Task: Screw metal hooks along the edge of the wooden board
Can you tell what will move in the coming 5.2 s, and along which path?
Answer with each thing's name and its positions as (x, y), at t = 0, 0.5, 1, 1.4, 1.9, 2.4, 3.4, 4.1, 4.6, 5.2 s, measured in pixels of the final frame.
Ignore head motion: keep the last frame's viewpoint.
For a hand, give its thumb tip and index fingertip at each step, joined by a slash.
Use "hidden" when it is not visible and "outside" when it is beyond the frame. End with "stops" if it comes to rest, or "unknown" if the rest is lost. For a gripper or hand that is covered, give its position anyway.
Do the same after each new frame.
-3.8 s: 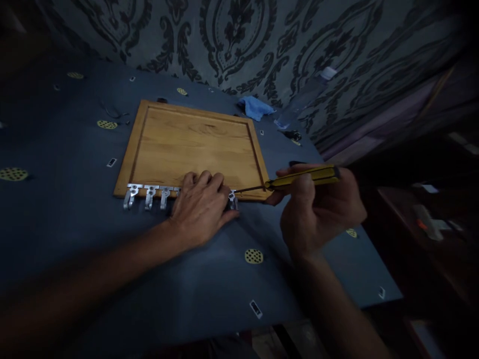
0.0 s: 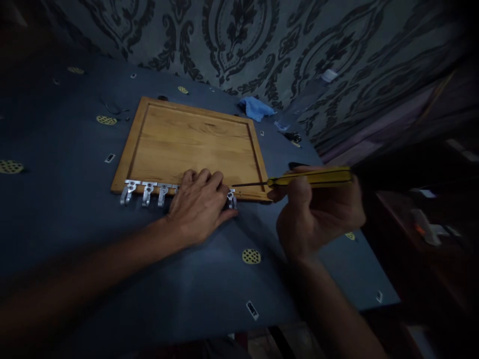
yellow and black screwdriver: (293, 181) (281, 180) (274, 182) (273, 182) (307, 183) (278, 180) (271, 178) stops
right hand: (292, 171)/(291, 175) (277, 171)/(280, 173) (263, 178)/(267, 176) (258, 182)/(257, 176) (296, 174)/(295, 179) (265, 176)/(268, 175) (256, 179)/(255, 175) (252, 175)/(258, 167) (255, 179)/(259, 178) (258, 177)/(260, 174)

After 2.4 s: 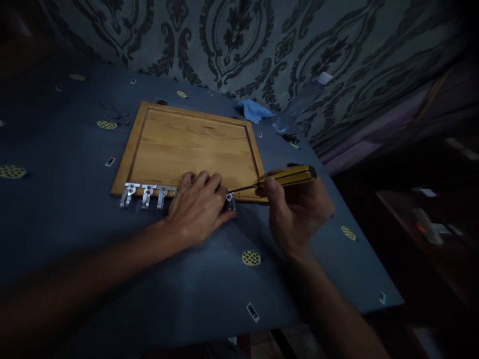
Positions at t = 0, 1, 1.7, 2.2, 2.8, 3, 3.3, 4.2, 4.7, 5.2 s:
right hand: (263, 177)/(265, 176) (253, 181)/(253, 176) (249, 176)/(255, 169) (252, 180)/(257, 179) (256, 178)/(258, 176) (254, 179)/(256, 176) (250, 180)/(255, 180) (256, 176)/(260, 183) (252, 178)/(257, 181) (254, 178)/(256, 185)

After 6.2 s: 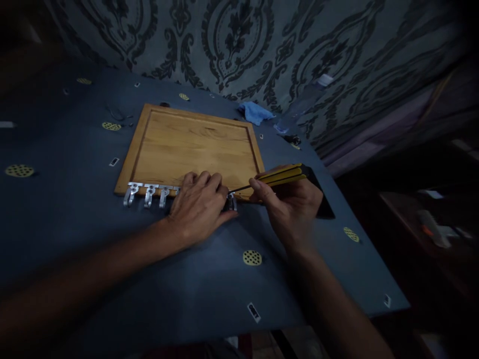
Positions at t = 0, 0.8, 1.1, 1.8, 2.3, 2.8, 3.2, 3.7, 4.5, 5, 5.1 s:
yellow and black screwdriver: (269, 179) (272, 178) (282, 181) (285, 162) (284, 156) (261, 167) (255, 168) (267, 149) (273, 149) (269, 164) (269, 166)
left hand: (235, 211)/(223, 194) (265, 190)/(262, 168) (309, 176)/(308, 185) (311, 144)/(299, 165) (342, 128)/(287, 158) (307, 117)/(282, 150) (284, 112)/(284, 136) (310, 79)/(288, 141) (326, 62)/(288, 131) (329, 82)/(280, 142) (332, 92)/(285, 143)
right hand: (246, 177)/(256, 180) (252, 177)/(260, 189) (258, 179)/(264, 192) (234, 210)/(232, 193) (231, 209)/(231, 194) stops

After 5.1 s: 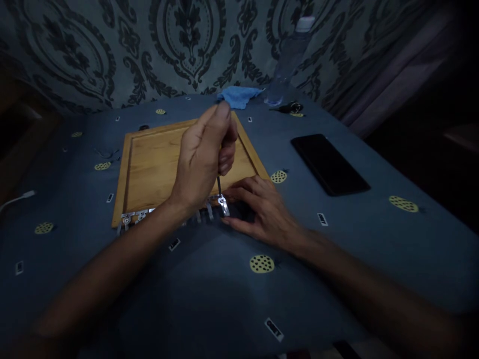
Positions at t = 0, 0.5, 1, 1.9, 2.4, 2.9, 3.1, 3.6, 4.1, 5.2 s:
yellow and black screwdriver: (219, 174) (221, 177) (216, 172) (218, 177) (220, 182) (226, 183) (220, 174) (224, 184) (225, 188) (217, 175)
left hand: (241, 74)/(231, 142) (252, 72)/(235, 146) (236, 55)/(224, 141) (250, 61)/(231, 149) (248, 59)/(241, 144) (294, 49)/(248, 155) (252, 37)/(240, 136) (250, 83)/(246, 148) (278, 63)/(250, 152) (236, 69)/(232, 134)

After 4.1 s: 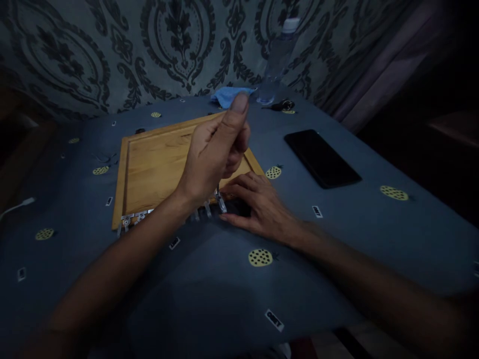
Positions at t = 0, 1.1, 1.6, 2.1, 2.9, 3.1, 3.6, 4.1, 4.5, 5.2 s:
yellow and black screwdriver: (219, 183) (211, 172) (215, 179) (216, 180) (217, 183) hidden hidden hidden hidden hidden
left hand: (258, 64)/(240, 148) (222, 72)/(223, 132) (249, 59)/(232, 146) (249, 65)/(238, 145) (240, 92)/(234, 126) (255, 67)/(244, 142) (257, 71)/(242, 142) (243, 72)/(232, 135) (250, 74)/(233, 147) (251, 74)/(233, 147)

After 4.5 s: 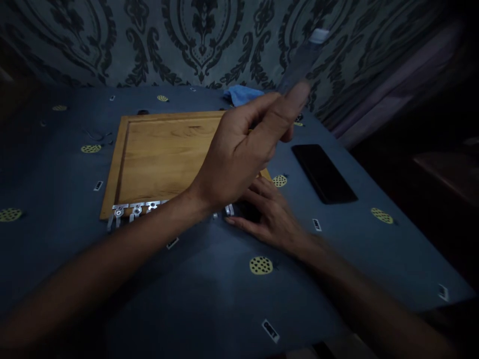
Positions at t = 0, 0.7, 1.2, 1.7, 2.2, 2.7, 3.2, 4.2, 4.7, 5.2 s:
yellow and black screwdriver: hidden hidden hidden (260, 129) (254, 143) hidden hidden (250, 131) hidden hidden
left hand: (334, 59)/(279, 146) (335, 59)/(280, 146) (325, 59)/(279, 147) (322, 91)/(286, 134) (349, 74)/(286, 154) (287, 34)/(272, 110) (310, 58)/(272, 136) (298, 97)/(278, 122) (350, 113)/(312, 160) (292, 61)/(287, 117)

